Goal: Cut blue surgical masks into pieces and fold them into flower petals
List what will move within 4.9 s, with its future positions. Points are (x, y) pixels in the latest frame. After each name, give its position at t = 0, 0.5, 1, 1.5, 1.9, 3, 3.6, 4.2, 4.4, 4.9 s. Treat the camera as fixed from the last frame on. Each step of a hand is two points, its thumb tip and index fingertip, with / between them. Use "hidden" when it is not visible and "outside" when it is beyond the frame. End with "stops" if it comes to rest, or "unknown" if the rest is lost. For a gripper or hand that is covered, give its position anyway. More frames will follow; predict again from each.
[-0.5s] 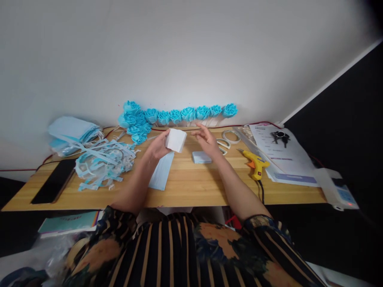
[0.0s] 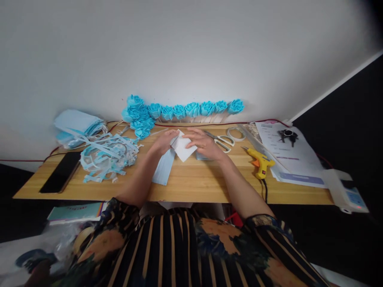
blue and white mask piece: (183, 146) (183, 144) (186, 148) (188, 147) (189, 143) (193, 141) (194, 141) (191, 145) (193, 142) (189, 137)
left hand: (182, 132)/(180, 135) (186, 134)/(183, 139) (191, 138)/(187, 144) (192, 140)/(190, 144) (191, 138)/(189, 141) (192, 140)/(189, 142) (193, 141)/(189, 142) (193, 141)/(190, 139) (192, 139)/(188, 140) (188, 135)/(183, 136)
right hand: (190, 146)/(185, 148) (189, 142)/(186, 144) (188, 142)/(188, 141) (190, 139)/(189, 134) (193, 136)/(190, 135) (196, 133)/(196, 135) (197, 133)/(197, 134) (192, 137)/(192, 139) (190, 139)/(191, 136) (195, 137)/(195, 128)

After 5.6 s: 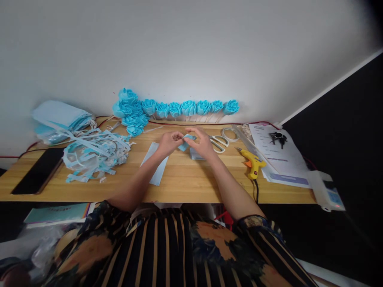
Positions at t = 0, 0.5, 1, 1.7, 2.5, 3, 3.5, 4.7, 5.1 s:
blue and white mask piece: (186, 143) (191, 138) (191, 138) (186, 144) (185, 135) (183, 134) (183, 134) (190, 138) (188, 141)
left hand: (186, 140)/(183, 140) (186, 140)/(184, 141) (186, 140)/(184, 141) (186, 140)/(185, 140) (184, 133)/(178, 136) (182, 133)/(178, 134) (181, 133)/(179, 135) (186, 138)/(185, 139) (186, 139)/(183, 143)
right hand: (185, 138)/(184, 133) (197, 129)/(195, 130) (197, 129)/(195, 130) (186, 136)/(185, 138) (190, 137)/(190, 123) (190, 137)/(187, 124) (188, 138)/(185, 126) (194, 130)/(194, 132) (185, 137)/(185, 135)

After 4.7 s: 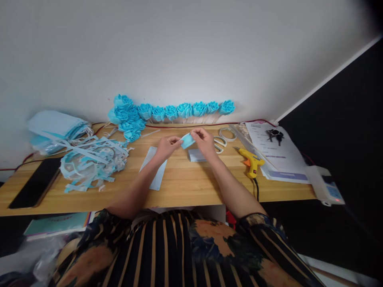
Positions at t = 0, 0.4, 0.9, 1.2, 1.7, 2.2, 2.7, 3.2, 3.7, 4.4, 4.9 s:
blue and white mask piece: (187, 140) (186, 144) (183, 140) (180, 138) (179, 139) (169, 132) (167, 130) (159, 127) (162, 129) (172, 133) (171, 132)
white-handled scissors: (218, 143) (218, 143) (218, 143) (218, 143) (218, 143) (210, 142) (212, 136) (190, 147) (188, 150) (188, 149) (188, 147)
left hand: (184, 141)/(183, 142) (183, 142)/(181, 146) (182, 138)/(179, 141) (180, 136)/(177, 139) (182, 139)/(179, 137) (171, 132)/(169, 131) (169, 131)/(165, 130) (161, 128)/(158, 127) (164, 129)/(162, 127) (174, 133)/(172, 132) (172, 132)/(171, 131)
right hand: (191, 133)/(191, 134) (182, 140)/(182, 138) (186, 141)/(184, 127) (187, 140)/(185, 127) (186, 140)/(184, 126) (208, 143)/(208, 141) (209, 140)/(207, 129) (196, 140)/(182, 146) (192, 145)/(180, 150) (194, 144)/(181, 149) (193, 140)/(182, 146)

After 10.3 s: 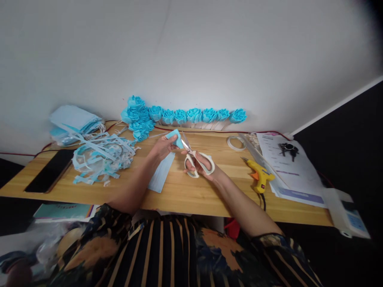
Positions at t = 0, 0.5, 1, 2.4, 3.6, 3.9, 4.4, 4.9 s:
blue and white mask piece: (175, 139) (180, 142) (179, 141) (183, 145) (181, 144) (181, 144) (187, 142) (183, 142)
white-handled scissors: (195, 159) (196, 157) (196, 156) (198, 155) (226, 148) (225, 150) (229, 151) (229, 151)
left hand: (179, 135)/(178, 138) (184, 142)/(183, 145) (182, 140)/(183, 142) (187, 144)/(186, 145) (185, 142)/(182, 143) (186, 141)/(183, 143) (190, 138)/(188, 141) (185, 140)/(182, 142)
right hand: (196, 151)/(182, 155) (198, 150)/(185, 155) (199, 148)/(186, 153) (202, 147)/(187, 152) (226, 150)/(227, 141) (225, 141)/(226, 140) (189, 144)/(192, 146) (198, 140)/(200, 145)

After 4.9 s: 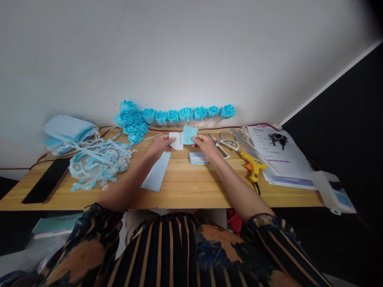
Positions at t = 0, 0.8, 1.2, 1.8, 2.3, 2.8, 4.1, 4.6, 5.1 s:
left hand: (179, 138)/(176, 141) (181, 141)/(181, 136) (183, 145)/(182, 136) (180, 142)/(180, 141) (178, 141)/(179, 139) (178, 141)/(180, 138) (181, 144)/(179, 134) (182, 141)/(181, 146) (179, 140)/(179, 144)
right hand: (191, 137)/(194, 142) (190, 139)/(185, 137) (185, 144)/(185, 145) (195, 141)/(188, 133) (187, 146)/(183, 144) (187, 142)/(187, 143) (186, 145)/(185, 133) (185, 144)/(185, 132) (189, 146)/(182, 138)

